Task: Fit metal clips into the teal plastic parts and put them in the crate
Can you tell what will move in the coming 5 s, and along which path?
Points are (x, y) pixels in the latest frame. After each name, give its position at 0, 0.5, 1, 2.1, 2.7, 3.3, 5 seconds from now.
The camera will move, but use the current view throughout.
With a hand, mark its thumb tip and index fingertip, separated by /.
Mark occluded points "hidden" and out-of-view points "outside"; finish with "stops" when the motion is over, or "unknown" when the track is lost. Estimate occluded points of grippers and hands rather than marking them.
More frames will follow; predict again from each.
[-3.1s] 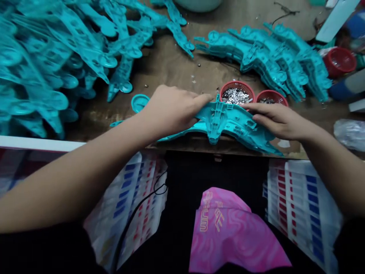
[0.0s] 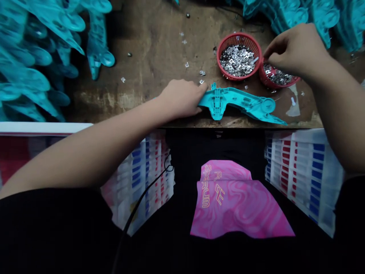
small metal clip: (263, 62) (249, 68) (252, 72) (245, 91) (244, 91) (244, 95) hidden
left hand: (199, 111)/(202, 90) (204, 113)/(206, 95) (206, 120)/(208, 83) (211, 127)/(234, 99) (213, 129)/(234, 99) (211, 127)/(234, 100) (208, 124)/(236, 104)
right hand: (272, 58)/(263, 55) (257, 67)/(246, 65) (256, 73)/(247, 74) (250, 91)/(243, 95) (251, 91)/(244, 95) (248, 94)/(247, 94) (247, 73)/(237, 76)

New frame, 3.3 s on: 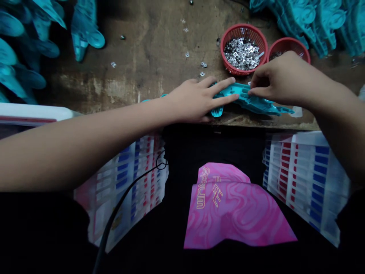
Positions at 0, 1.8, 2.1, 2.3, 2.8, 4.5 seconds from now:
left hand: (210, 125)/(237, 96) (207, 121)/(238, 100) (208, 121)/(238, 100) (210, 121)/(238, 100) (209, 117)/(237, 100) (205, 112)/(236, 99)
right hand: (252, 91)/(250, 90) (251, 69)/(240, 72) (245, 75)/(242, 78) (255, 66)/(250, 64) (256, 63)/(249, 60) unknown

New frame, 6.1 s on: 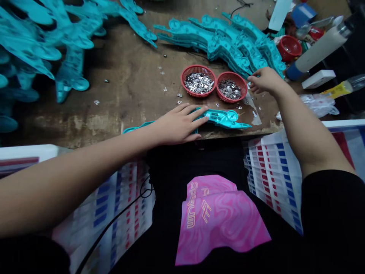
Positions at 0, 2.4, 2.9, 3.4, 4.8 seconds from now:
teal plastic part: (200, 116) (196, 123) (192, 121) (199, 120) (203, 121)
left hand: (200, 133)/(208, 118) (187, 133)/(207, 119) (189, 143)/(203, 115) (200, 128)/(205, 117) (194, 126)/(206, 108)
right hand: (248, 81)/(248, 85) (227, 112)/(224, 106) (226, 111)/(223, 110) unknown

